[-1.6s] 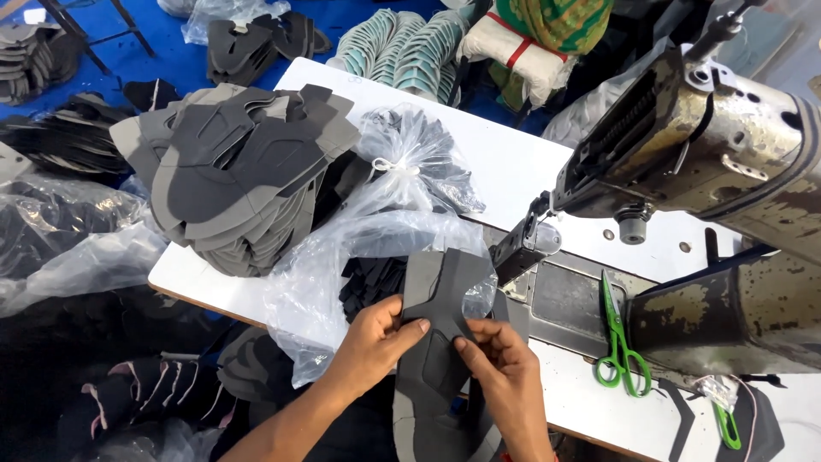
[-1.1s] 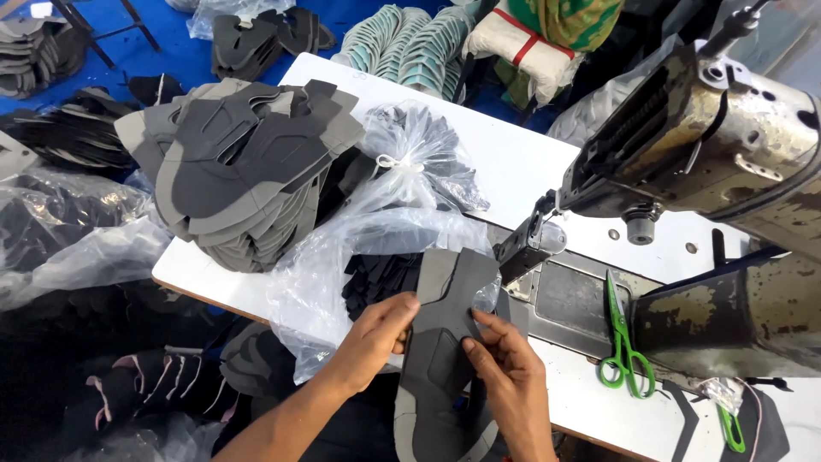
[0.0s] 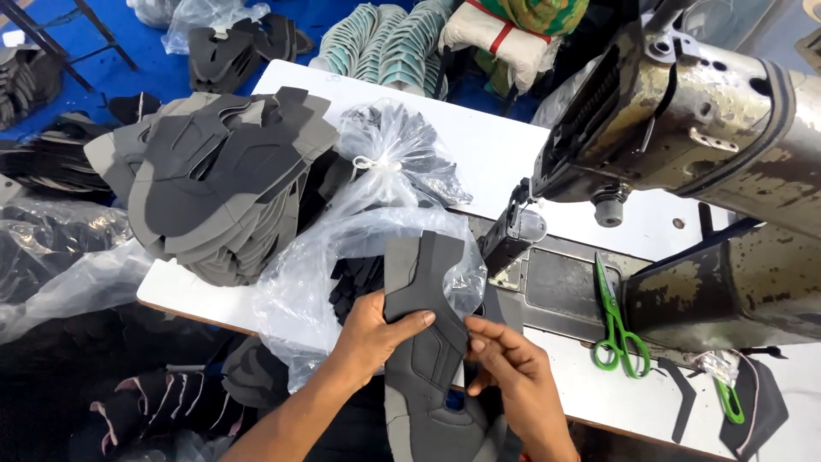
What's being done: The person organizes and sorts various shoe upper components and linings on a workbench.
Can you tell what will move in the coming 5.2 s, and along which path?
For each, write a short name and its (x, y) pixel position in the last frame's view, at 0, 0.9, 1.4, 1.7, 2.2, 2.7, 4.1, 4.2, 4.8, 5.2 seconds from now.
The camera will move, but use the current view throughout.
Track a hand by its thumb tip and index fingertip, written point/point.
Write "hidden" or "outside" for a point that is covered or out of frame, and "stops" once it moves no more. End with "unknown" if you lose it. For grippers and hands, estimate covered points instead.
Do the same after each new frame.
black and grey shoe upper: (434, 359) (441, 365) (438, 363) (440, 364) (441, 365) (445, 365) (604, 362) (609, 367) (562, 347) (571, 341)
black and grey shoe upper pieces: (212, 162) (212, 162) (212, 162) (212, 162) (212, 162) (212, 162) (212, 162) (212, 162) (201, 158) (233, 124)
left hand: (429, 316)/(431, 305) (435, 323)/(439, 317) (436, 325)/(438, 318) (437, 328)/(439, 321) (437, 330)/(439, 324) (438, 326)/(441, 323) outside outside (285, 229)/(226, 154) (181, 131)/(174, 130)
right hand: (479, 343)/(468, 323) (472, 347)/(473, 330) (486, 344)/(472, 331) (484, 346)/(473, 331) (490, 348)/(475, 334) (476, 349)/(476, 333) (633, 312)/(648, 294) (639, 319)/(652, 301) (550, 357)/(552, 331) (573, 361)/(570, 338)

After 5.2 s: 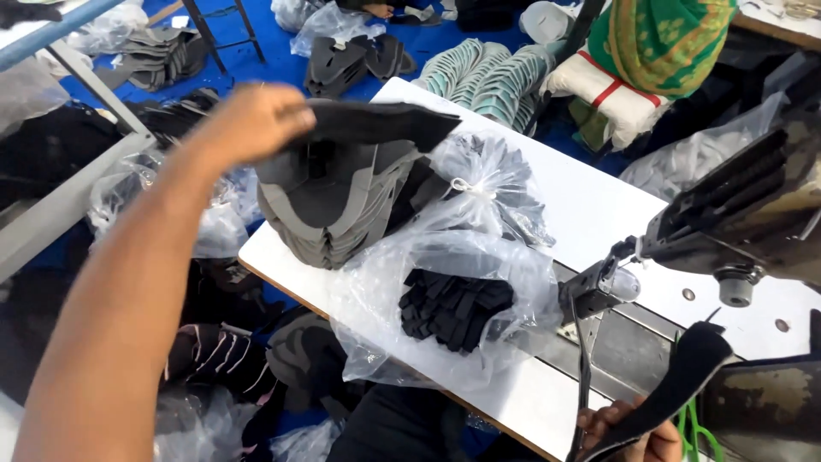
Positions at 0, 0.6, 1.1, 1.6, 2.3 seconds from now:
black and grey shoe upper: (641, 413) (639, 415) (629, 415) (625, 410) (614, 399)
black and grey shoe upper pieces: (359, 126) (324, 52) hidden hidden hidden
black and grey shoe upper pieces: (331, 180) (331, 180) (330, 147) (307, 52) (318, 2)
left hand: (310, 123)/(303, 121) (256, 16)/outside (346, 240)/(337, 176) (227, 13)/outside (272, 65)/(303, 27)
right hand: (642, 435)/(640, 410) (638, 425)/(630, 411) (630, 429)/(622, 414) (633, 429)/(628, 414) (622, 420)/(615, 407)

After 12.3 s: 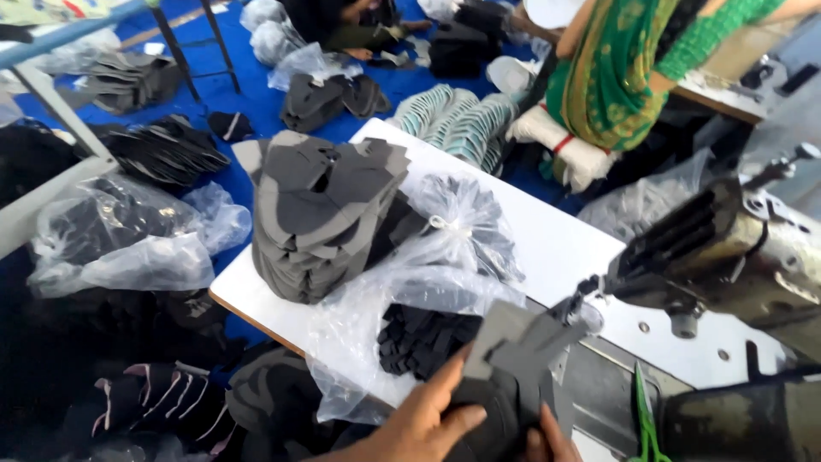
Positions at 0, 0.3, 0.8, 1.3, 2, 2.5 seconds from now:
black and grey shoe upper: (503, 391) (491, 386) (493, 388) (489, 392) (488, 433) (548, 452)
left hand: (480, 415)/(477, 343) (478, 394)/(479, 332) (478, 387)/(491, 356) (487, 386)/(491, 368) (492, 421)/(492, 408) (446, 394)/(449, 380)
right hand: (535, 431)/(544, 411) (526, 420)/(537, 392) (524, 422)/(531, 398) (516, 426)/(530, 402) (498, 450)/(517, 423) outside/(596, 455)

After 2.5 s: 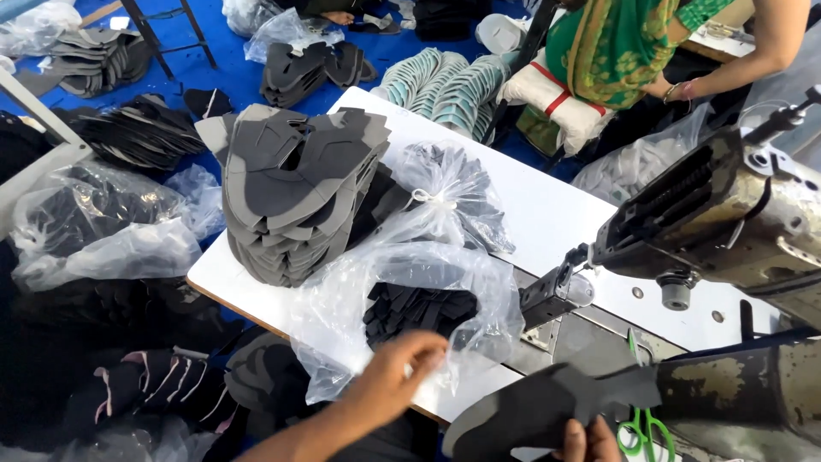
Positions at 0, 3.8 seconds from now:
black and grey shoe upper: (545, 411) (528, 392)
open plastic bag of black strips: (410, 318) (426, 281)
left hand: (442, 362)/(445, 348) (458, 290)/(457, 266)
right hand: (573, 426)/(592, 412) (556, 399)/(568, 394)

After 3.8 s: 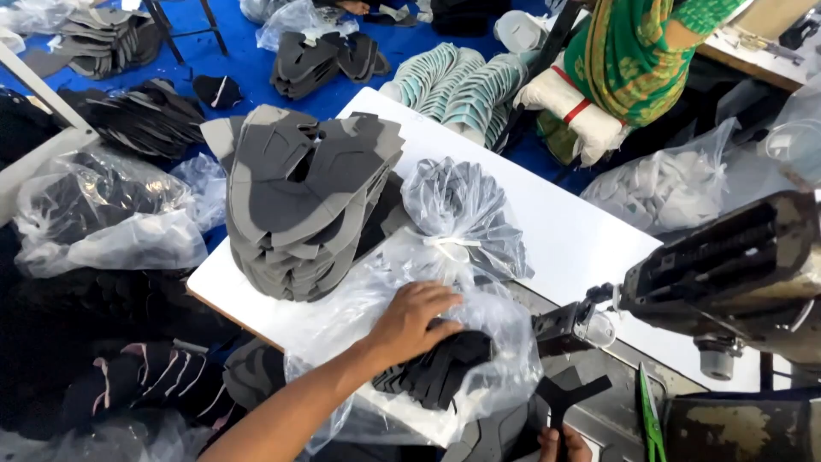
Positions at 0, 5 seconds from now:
left hand: (458, 327)/(458, 298) (443, 246)/(450, 229)

